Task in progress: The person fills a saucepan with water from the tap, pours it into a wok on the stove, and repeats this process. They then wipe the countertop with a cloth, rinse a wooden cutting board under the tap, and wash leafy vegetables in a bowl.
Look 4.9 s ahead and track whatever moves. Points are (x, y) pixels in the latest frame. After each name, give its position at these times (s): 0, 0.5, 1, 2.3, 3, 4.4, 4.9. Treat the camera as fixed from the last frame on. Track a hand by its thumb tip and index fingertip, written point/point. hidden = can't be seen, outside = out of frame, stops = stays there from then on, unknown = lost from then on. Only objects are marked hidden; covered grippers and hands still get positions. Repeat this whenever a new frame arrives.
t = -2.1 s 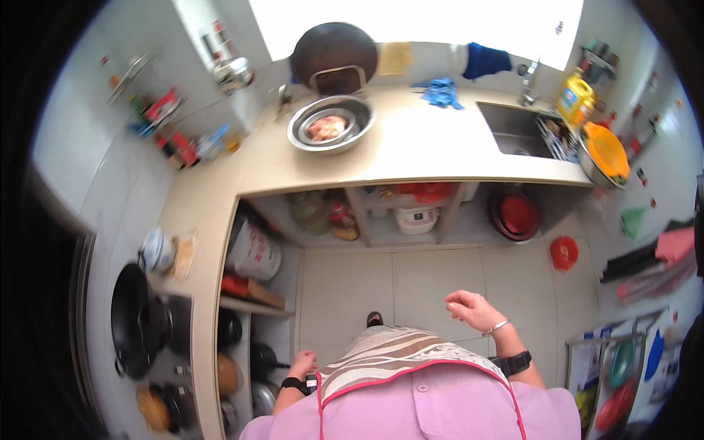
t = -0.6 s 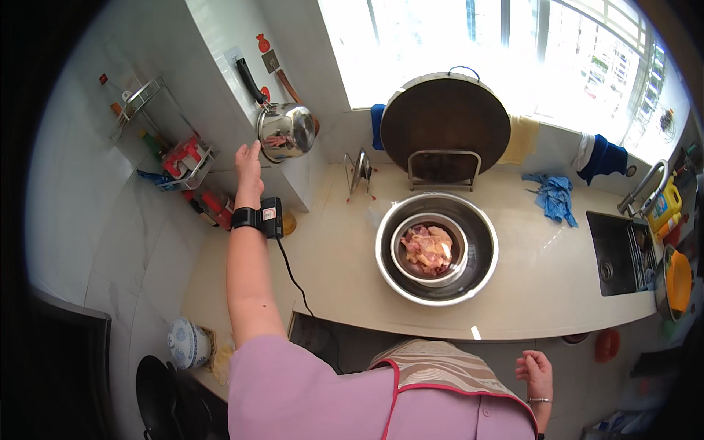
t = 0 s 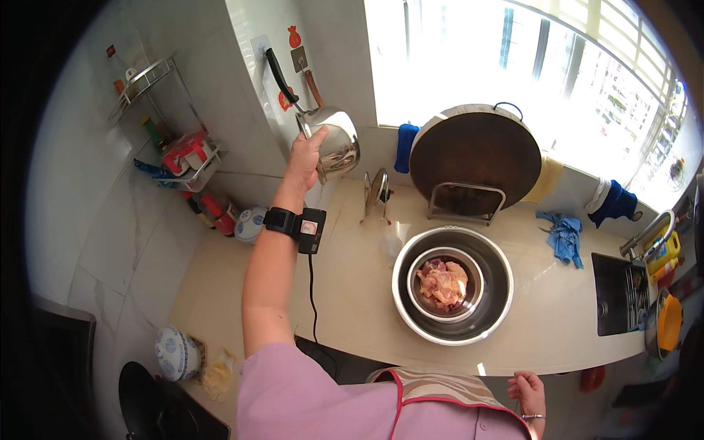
steel saucepan with black handle: (330, 141) (384, 84) (559, 284) (619, 309) (609, 275) (625, 277) (623, 279)
nested steel bowls with raw meat: (451, 285) (451, 285) (451, 285) (462, 287) (413, 271) (581, 275) (581, 275)
metal faucet lever: hidden hidden (656, 280) hidden hidden (635, 252) (639, 255)
left hand: (324, 125)/(330, 125) (350, 52)/(366, 52) (535, 328)/(537, 318) (453, 318)/(464, 313) (386, 314)/(388, 316) (623, 309)/(620, 309) (619, 312)/(615, 311)
right hand: (521, 377)/(516, 376) (521, 378)/(517, 377) (582, 369)/(564, 369) (625, 361)/(619, 355) (626, 318)/(622, 321) (629, 253)/(628, 249) (629, 277)/(630, 268)

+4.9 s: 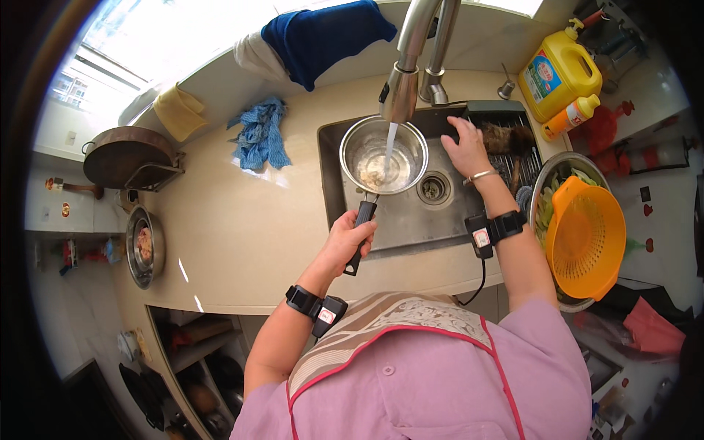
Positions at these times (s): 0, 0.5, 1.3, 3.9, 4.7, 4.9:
steel saucepan with black handle: (383, 156) (385, 162) (382, 169) stops
left hand: (376, 223)/(373, 220) (379, 227)/(375, 225) (374, 233)/(367, 232) stops
right hand: (444, 139)/(451, 120) (435, 231)/(439, 221) (435, 233)/(437, 228) (437, 230)/(438, 227) (444, 227)/(443, 224) (450, 223)/(446, 223)

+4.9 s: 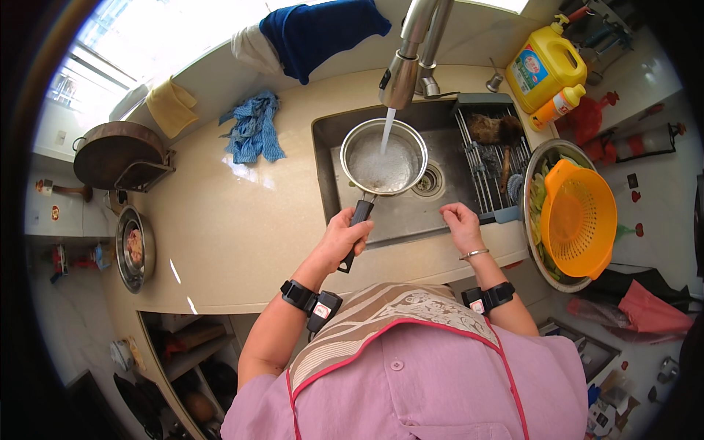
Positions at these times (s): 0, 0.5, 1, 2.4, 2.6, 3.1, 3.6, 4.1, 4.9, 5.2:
steel saucepan with black handle: (384, 157) (390, 157) (387, 150) (379, 154) (378, 152) (366, 156) (266, 212) (197, 348) (156, 400) (137, 408)
metal faucet lever: (430, 88) (430, 88) (430, 88) (430, 88) (430, 88) (451, 85) (443, 90) (443, 90) hidden hidden
left hand: (372, 223)/(365, 224) (374, 227)/(368, 225) (375, 224)/(373, 223) (371, 225)/(362, 228) (371, 225)/(362, 227) (368, 230)/(359, 233) (309, 288)/(309, 292) (244, 395)/(248, 396) (184, 426)/(190, 426) (163, 423)/(167, 422)
right hand: (445, 211)/(441, 211) (420, 172)/(410, 180) (414, 177)/(406, 178) (448, 111)/(450, 108) (447, 96)/(456, 97) (455, 70)/(458, 78) (365, 167)/(354, 159) (219, 307)/(223, 332) (152, 368)/(164, 381) (140, 375)/(153, 386)

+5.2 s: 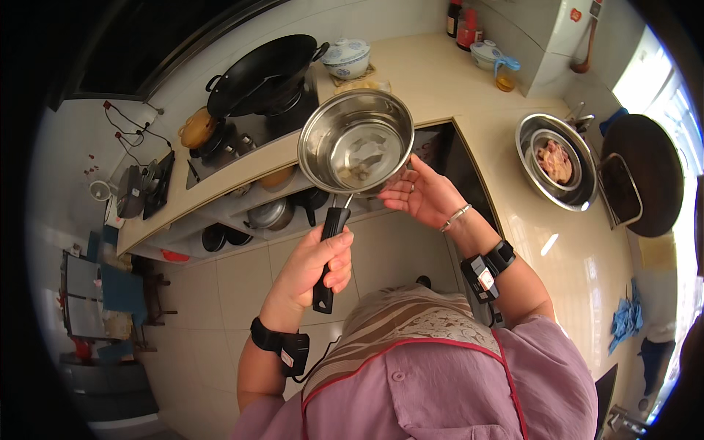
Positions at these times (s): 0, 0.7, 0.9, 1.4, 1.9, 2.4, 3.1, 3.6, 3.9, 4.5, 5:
steel saucepan with black handle: (356, 142) (243, 57) (229, 59) (229, 69) (236, 68) (237, 69) (247, 52) (232, 35) (262, 15) (637, 330) (605, 426)
left hand: (347, 233)/(347, 237) (237, 88)/(231, 99) (228, 84)/(223, 92) (231, 91)/(226, 97) (238, 92)/(231, 97) (236, 98)/(231, 101) (216, 92)/(217, 88) (234, 70)/(232, 74) (260, 58)/(259, 64) (545, 334)/(532, 344) (561, 421)/(563, 416)
right hand: (414, 153)/(388, 176) (460, 158)/(450, 158) (467, 181)/(460, 180) (464, 188)/(457, 187) (460, 194)/(452, 192) (455, 195)/(449, 194) (452, 184)/(445, 183) (446, 179)/(440, 180) (458, 203)/(451, 203) (614, 388)/(616, 347) outside/(601, 435)

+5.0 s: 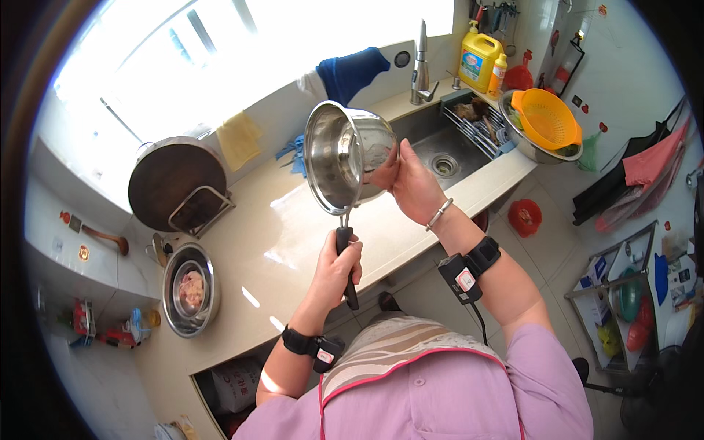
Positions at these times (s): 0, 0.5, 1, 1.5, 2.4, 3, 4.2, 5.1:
steel saucepan with black handle: (352, 157) (382, 141) (396, 148) (327, 180) (318, 177) (377, 155) (372, 133) (308, 149)
light blue patterned dishcloth: (295, 154) (295, 154) (295, 154) (295, 154) (346, 137) (374, 128) (376, 107) (334, 117)
left hand: (357, 244)/(353, 241) (372, 211)/(380, 206) (410, 196)/(422, 199) (360, 220)/(367, 218) (348, 212)/(352, 212) (397, 198)/(397, 201) (390, 180)/(389, 184) (342, 185)/(345, 186)
right hand: (404, 139)/(371, 149) (394, 136)/(392, 115) (387, 121)/(383, 123) (339, 140)/(335, 133) (353, 145)/(343, 132) (367, 121)/(368, 133) (380, 108)/(370, 119) (320, 121)/(326, 120)

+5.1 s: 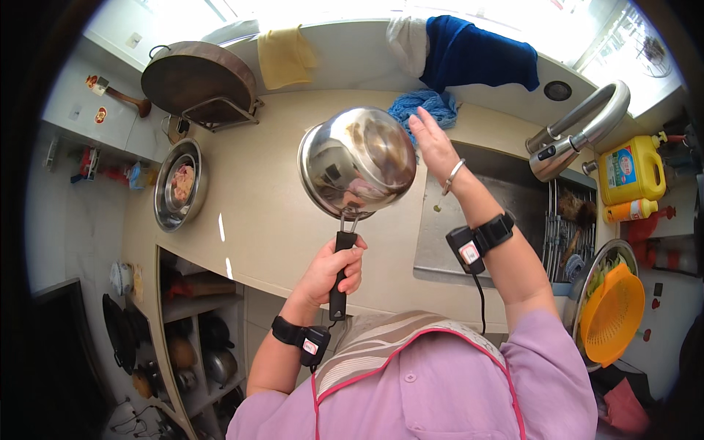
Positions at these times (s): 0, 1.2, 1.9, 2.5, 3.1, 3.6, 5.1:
steel saucepan with black handle: (356, 163) (502, 196) (496, 208) (493, 199) (489, 208) (485, 210) (490, 207)
left hand: (359, 250)/(363, 248) (469, 248)/(456, 233) (468, 265)/(459, 250) (457, 263)/(449, 262) (455, 271)/(446, 268) stops
right hand: (407, 122)/(422, 113) (546, 170)/(549, 160) (511, 228)/(503, 224) (516, 255)/(508, 256) (515, 263)/(511, 260) stops

